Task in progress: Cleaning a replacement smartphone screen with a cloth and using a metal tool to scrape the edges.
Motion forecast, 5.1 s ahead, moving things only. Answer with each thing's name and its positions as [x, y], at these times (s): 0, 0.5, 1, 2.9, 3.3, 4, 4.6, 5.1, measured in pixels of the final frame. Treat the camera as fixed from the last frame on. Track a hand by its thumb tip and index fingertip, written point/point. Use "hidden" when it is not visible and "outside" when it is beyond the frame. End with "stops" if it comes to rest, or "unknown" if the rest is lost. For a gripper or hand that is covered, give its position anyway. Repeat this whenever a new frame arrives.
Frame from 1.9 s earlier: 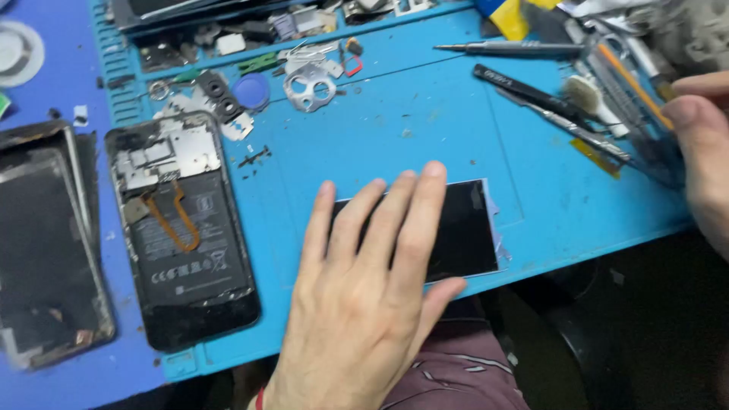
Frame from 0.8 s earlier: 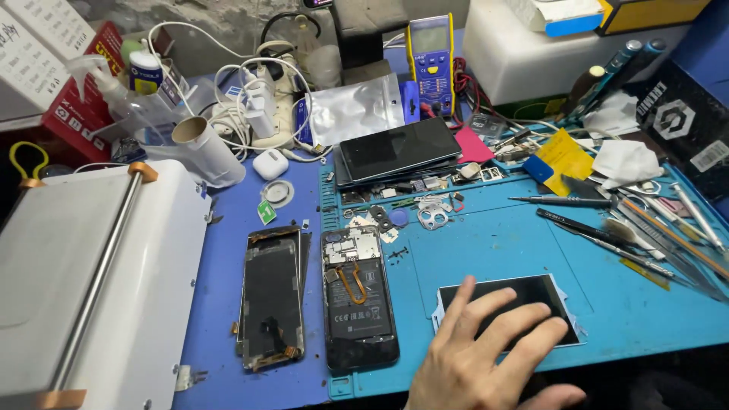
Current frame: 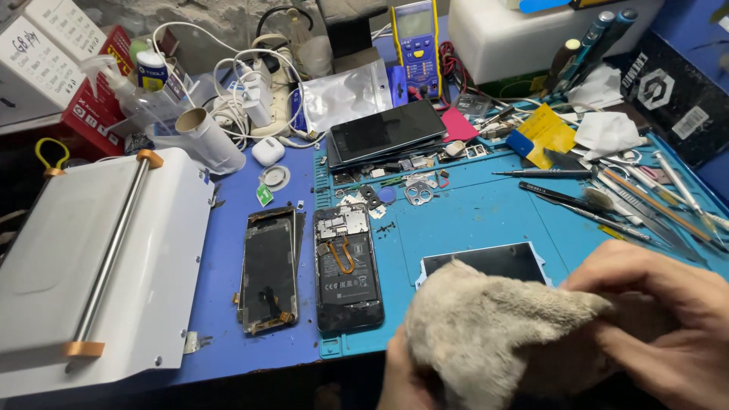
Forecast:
grey cleaning cloth: [501, 336] [529, 365] [564, 390] [617, 261] [589, 267] [601, 267] [657, 271] [581, 266]
Samsung replacement screen: [484, 273] [484, 273] [484, 273] [469, 270] [472, 275] stops
left hand: [463, 336]/[438, 274] [448, 393]/[455, 301] outside [519, 281]/[523, 268] [522, 282]/[525, 272] [530, 278]/[532, 271] [533, 283]/[531, 269] [530, 278]/[529, 273]
right hand: [566, 316]/[566, 282] [588, 359]/[571, 295] outside/[522, 304] [607, 270]/[595, 258] [588, 281]/[574, 274] [606, 278]/[607, 287] [626, 259]/[631, 258] [566, 256]/[570, 283]

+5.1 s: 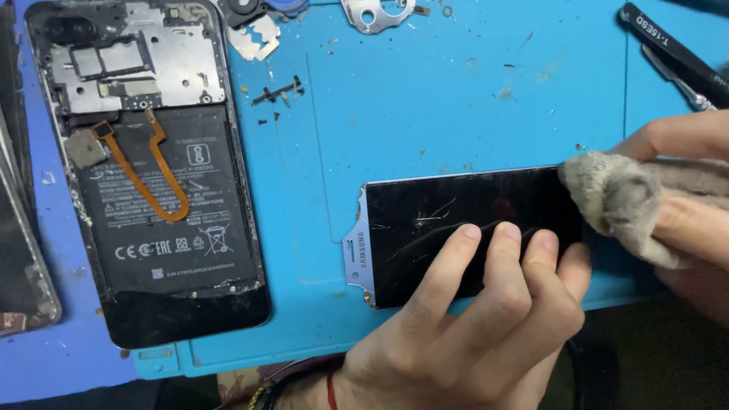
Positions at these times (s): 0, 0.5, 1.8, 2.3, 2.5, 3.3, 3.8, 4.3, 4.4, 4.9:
grey cleaning cloth: [627, 203] hidden [577, 206] [585, 203] [623, 210] [558, 202] [542, 209] [584, 212] [539, 202] [549, 206]
Samsung replacement screen: [469, 236] [474, 240] [468, 245] [473, 246] [464, 247] [461, 247] [457, 245] stops
left hand: [578, 262]/[579, 252] [564, 281]/[579, 257] [545, 320]/[563, 251] [486, 336]/[492, 308] [472, 331]/[485, 304] [460, 327]/[480, 299] [447, 371]/[481, 304] [464, 333]/[476, 305] [457, 332]/[474, 304] [467, 330]/[474, 305]

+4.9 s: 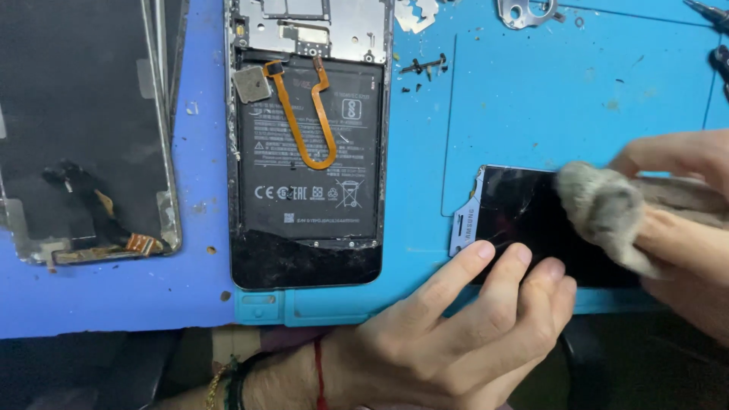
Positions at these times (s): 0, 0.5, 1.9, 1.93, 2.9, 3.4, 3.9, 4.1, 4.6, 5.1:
grey cleaning cloth: [613, 211] [628, 218] [578, 202] [591, 205] [545, 195] [551, 195] [559, 199] [579, 231] [537, 234] [573, 208]
Samsung replacement screen: [554, 227] [555, 230] [535, 230] [536, 230] [510, 243] [504, 242] [514, 242] [516, 240] [518, 210] [528, 238]
left hand: [566, 302]/[569, 281] [562, 300]/[562, 279] [543, 319]/[555, 273] [544, 320]/[555, 274] [525, 333]/[548, 275] [513, 333]/[535, 275] [523, 340]/[546, 281] [531, 335]/[551, 281] [532, 343]/[558, 294] [549, 326]/[559, 290]
right hand: [595, 215]/[629, 252] [620, 225]/[613, 250] [569, 218]/[589, 238] [582, 214]/[596, 238] [551, 204]/[555, 218] [553, 205]/[554, 219] [544, 227]/[556, 239] [558, 232]/[582, 264] [544, 249]/[520, 226] [590, 233]/[570, 227]

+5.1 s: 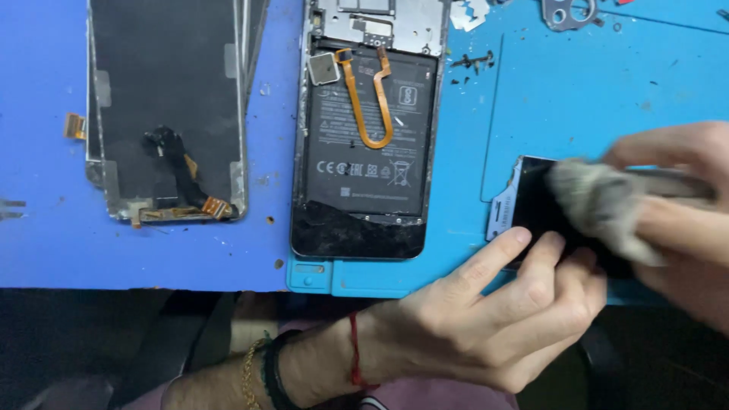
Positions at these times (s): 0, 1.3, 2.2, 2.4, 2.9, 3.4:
grey cleaning cloth: [604, 205] [598, 203] [553, 214] [581, 213] [587, 218] [604, 227]
Samsung replacement screen: [569, 222] [563, 236] [520, 176] [532, 181] [535, 185] [556, 209]
left hand: [591, 301]/[598, 272] [560, 319]/[581, 272] [557, 321]/[565, 287] [557, 324]/[568, 285] [559, 323]/[570, 284] [579, 315]/[587, 279]
right hand: [620, 229]/[600, 223] [585, 211]/[594, 214] [553, 217]/[558, 204] [561, 217]/[589, 241] [565, 221]/[590, 246] [606, 238]/[592, 223]

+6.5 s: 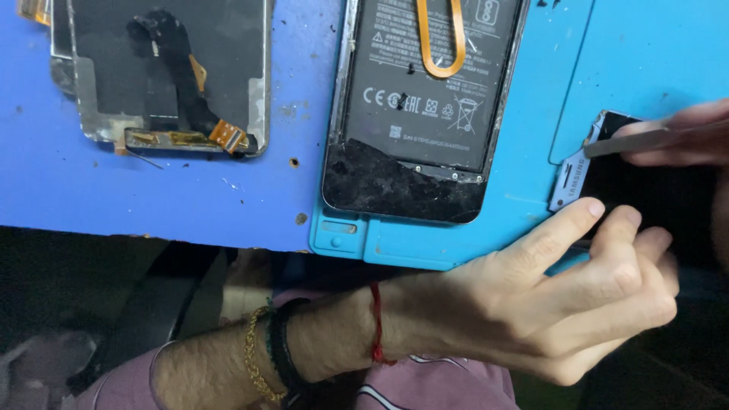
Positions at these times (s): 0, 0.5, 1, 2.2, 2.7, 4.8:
metal scraping tool: [649, 140] [635, 160] [638, 151] [640, 184] [654, 141] outside
Samsung replacement screen: [649, 191] [653, 196] [650, 197] [670, 206] [676, 201] [685, 203]
left hand: [650, 274]/[647, 247] [658, 285]/[650, 246] [643, 289]/[645, 249] [676, 287]/[674, 246] [671, 301]/[675, 259] [662, 290]/[687, 277]
right hand: outside/[664, 124] outside/[647, 144] [716, 227]/[652, 135] outside/[656, 149] outside/[689, 113] outside

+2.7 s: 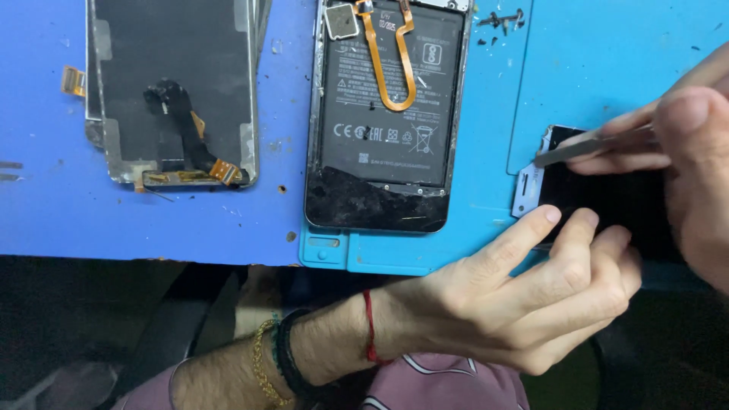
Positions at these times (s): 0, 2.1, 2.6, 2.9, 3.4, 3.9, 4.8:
grey cleaning cloth: hidden outside outside outside [674, 185] [555, 207] [564, 224]
metal scraping tool: [609, 141] outside outside hidden hidden hidden hidden
Samsung replacement screen: [609, 194] [632, 196] [658, 193] [648, 185] [601, 211] [564, 147] [561, 155]
left hand: [609, 281]/[618, 245] [620, 277]/[641, 263] [645, 277]/[657, 255] [646, 267]/[654, 246] [575, 343]/[609, 281] [573, 321]/[598, 279] [572, 323]/[589, 289]
right hand: [688, 92]/[637, 114] outside [701, 207]/outside outside [678, 172]/[622, 172] [590, 228]/[553, 189] [579, 225]/[541, 197]

